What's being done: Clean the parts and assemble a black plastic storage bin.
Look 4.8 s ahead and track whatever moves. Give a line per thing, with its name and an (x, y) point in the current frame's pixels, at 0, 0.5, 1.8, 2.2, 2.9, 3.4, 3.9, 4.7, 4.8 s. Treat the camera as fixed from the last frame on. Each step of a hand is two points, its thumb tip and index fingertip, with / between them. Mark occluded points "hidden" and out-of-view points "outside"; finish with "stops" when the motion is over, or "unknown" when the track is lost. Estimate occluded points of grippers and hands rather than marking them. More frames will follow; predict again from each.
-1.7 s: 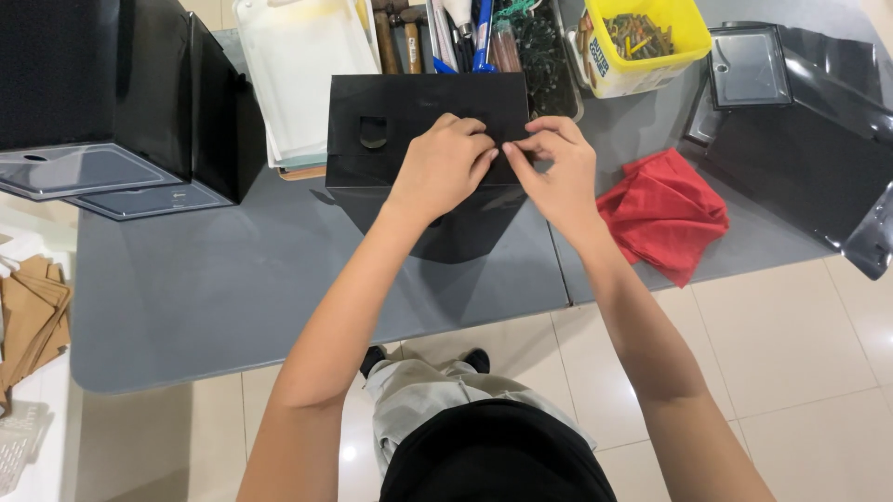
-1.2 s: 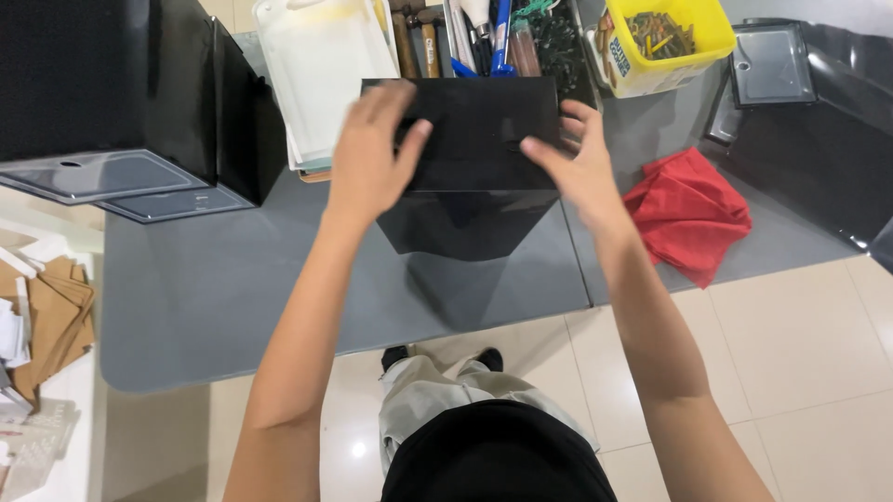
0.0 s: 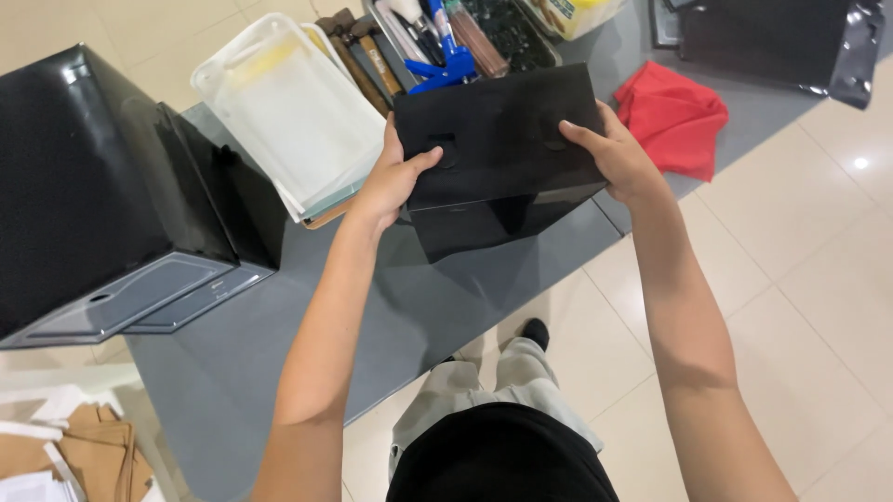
black plastic bin body: (500, 159) (525, 164) (631, 26) (527, 80) (519, 56) (611, 27) stops
red cloth: (674, 119) (674, 119) (674, 119) (674, 119) (674, 119) (674, 119) (674, 119) (663, 101) (656, 101)
left hand: (439, 154)/(402, 104) (459, 137)/(422, 96) (490, 189)/(475, 154) (454, 208)/(433, 188) (470, 208)/(434, 187) (495, 207)/(475, 210) (541, 204)/(502, 201) (625, 202)/(614, 202) (643, 191)/(632, 187)
right hand: (567, 127)/(574, 95) (590, 130)/(588, 111) (591, 171)/(619, 113) (534, 204)/(559, 173) (538, 208)/(564, 180) (572, 189)/(586, 168) (614, 151)/(626, 119) (597, 162)/(603, 121) (599, 165)/(604, 111)

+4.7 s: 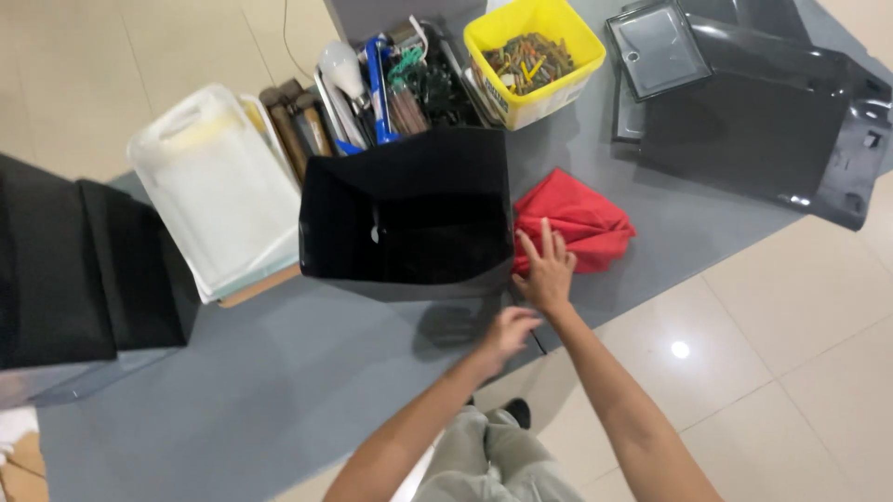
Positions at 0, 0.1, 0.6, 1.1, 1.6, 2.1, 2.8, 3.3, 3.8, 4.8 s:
red cloth: (573, 226) (567, 225) (562, 224) (597, 215) (615, 202) (667, 185) (634, 269) (630, 330) (590, 362) (461, 395)
clear door panel with black frame: (659, 49) (659, 49) (659, 49) (659, 49) (629, 63) (611, 83) (611, 304) (625, 372) (588, 453) outside
left hand: (537, 321)/(533, 315) (553, 315)/(550, 304) (568, 220)/(558, 206) (598, 123)/(590, 121) (585, 118)/(576, 119) (578, 170)/(569, 152) (596, 281)/(593, 240) (584, 327)/(587, 292) (541, 385)/(539, 327) (342, 435)/(396, 396)
right hand: (512, 274)/(518, 233) (516, 275)/(519, 223) (603, 212)/(606, 190) (592, 221)/(595, 188) (599, 210)/(585, 194) (692, 190)/(689, 174) (643, 268)/(652, 246) (620, 343)/(623, 308) (580, 355)/(580, 326) (427, 388)/(434, 363)

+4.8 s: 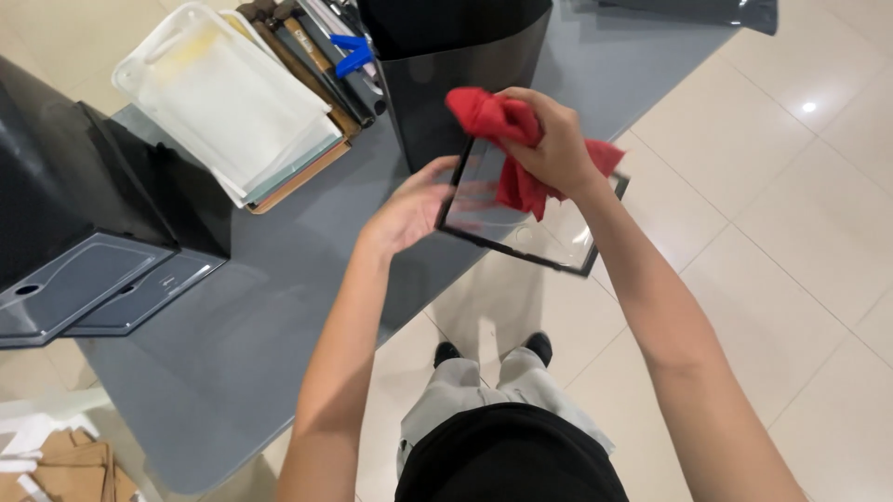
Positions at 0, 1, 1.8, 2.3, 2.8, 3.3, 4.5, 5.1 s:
red cloth: (523, 146) (534, 168) (638, 142) (590, 196) (584, 167) (576, 162) (568, 187) (637, 102)
clear door panel with black frame: (530, 202) (536, 150) (573, 137) (550, 172) (566, 182) (555, 173) (550, 134) (587, 143)
left hand: (441, 174)/(471, 155) (483, 183)/(488, 187) (487, 147)/(469, 149) (534, 180)/(524, 154) (545, 188)/(535, 165) (544, 188)/(535, 165) (532, 150)/(520, 125) (563, 151)/(560, 119)
right hand: (501, 126)/(506, 90) (526, 189)/(540, 132) (629, 145)/(654, 89) (601, 186)/(597, 148) (564, 138)/(582, 104) (554, 141)/(574, 113) (547, 179)/(558, 139) (633, 79)/(646, 52)

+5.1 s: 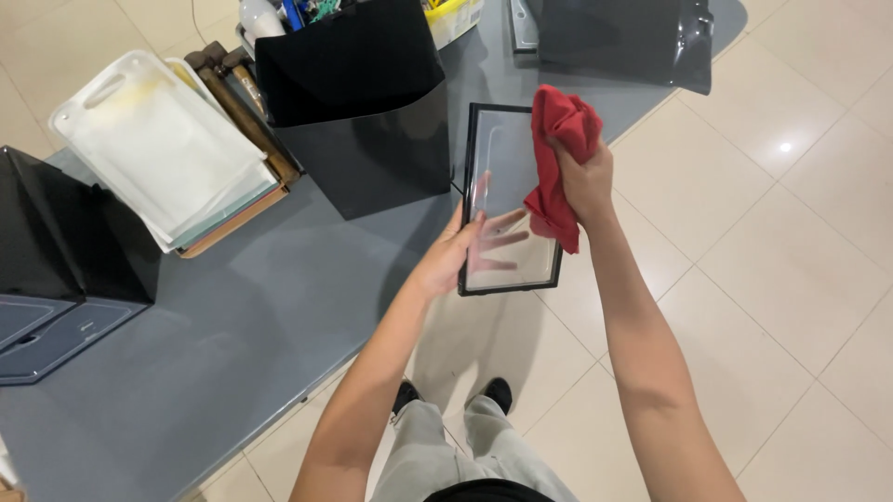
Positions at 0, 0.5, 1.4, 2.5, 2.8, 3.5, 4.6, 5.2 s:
red cloth: (561, 160) (512, 261) (522, 238) (600, 176) (541, 231) (477, 186) stops
clear door panel with black frame: (513, 198) (509, 214) (510, 191) (476, 167) (440, 194) (456, 168) (472, 61) (350, 86)
left hand: (479, 209)/(484, 175) (453, 180)/(486, 187) (487, 204)/(498, 187) (445, 203)/(449, 194) (387, 219)/(397, 226) (370, 190)/(382, 194) (399, 89)/(401, 34) (244, 121)/(253, 117)
right hand: (554, 139)/(568, 114) (514, 277)/(502, 265) (502, 219)/(516, 182) (612, 152)/(614, 142) (557, 186)/(548, 190) (553, 120)/(521, 143) (586, 72)/(575, 47) (457, 43)/(446, 23)

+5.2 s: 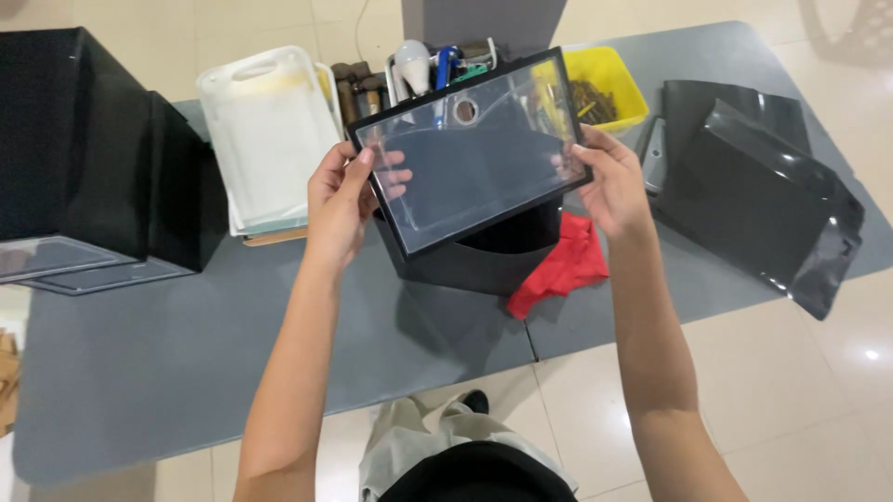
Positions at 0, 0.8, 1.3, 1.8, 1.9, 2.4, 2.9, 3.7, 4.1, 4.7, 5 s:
black plastic bin body: (472, 230) (472, 230) (472, 230) (472, 230) (463, 210) (469, 213) (471, 209) (470, 208) (462, 207) (464, 205) (469, 216)
clear door panel with black frame: (470, 151) (487, 166) (460, 109) (477, 174) (480, 175) (480, 184) (503, 185) (481, 178) (472, 185) (471, 175) (475, 172)
left hand: (368, 151)/(376, 149) (373, 95)/(408, 82) (361, 107)/(383, 82) (387, 134)/(400, 114) (393, 138)/(406, 128) (372, 135)/(391, 131) (385, 144)/(402, 134) (383, 143)/(399, 136) (386, 132)/(395, 125) (372, 133)/(382, 126) (376, 125)/(387, 120)
right hand: (585, 147)/(584, 125) (534, 149)/(528, 123) (547, 117)/(563, 96) (542, 161)/(548, 138) (543, 163)/(547, 142) (547, 167)/(556, 141) (561, 167)/(572, 137) (537, 160)/(552, 127) (549, 148)/(561, 143) (542, 114)/(523, 106) (557, 143)/(546, 135)

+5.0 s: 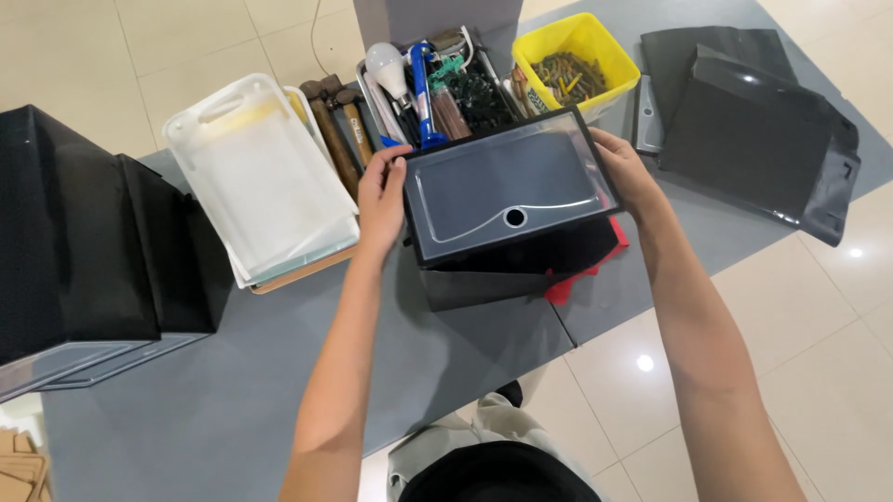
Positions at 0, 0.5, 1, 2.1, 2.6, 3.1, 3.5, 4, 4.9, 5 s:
clear door panel with black frame: (509, 187) (513, 187) (502, 198) (495, 189) (505, 182) (514, 198) (523, 203) (531, 195) stops
left hand: (401, 160)/(409, 151) (562, 143)/(544, 106) (565, 150)/(561, 136) (559, 154)/(561, 131) (573, 140)/(572, 131) (568, 154)/(557, 146) (450, 166)/(451, 160) (412, 183)/(421, 160) stops
right hand: (588, 140)/(572, 132) (592, 144)/(572, 133) (586, 157)/(572, 145) (600, 159)/(584, 125) (605, 150)/(586, 122) (601, 145)/(583, 123) (595, 149)/(581, 126) (595, 143)/(584, 120) (595, 159)/(556, 138) (580, 152)/(555, 138)

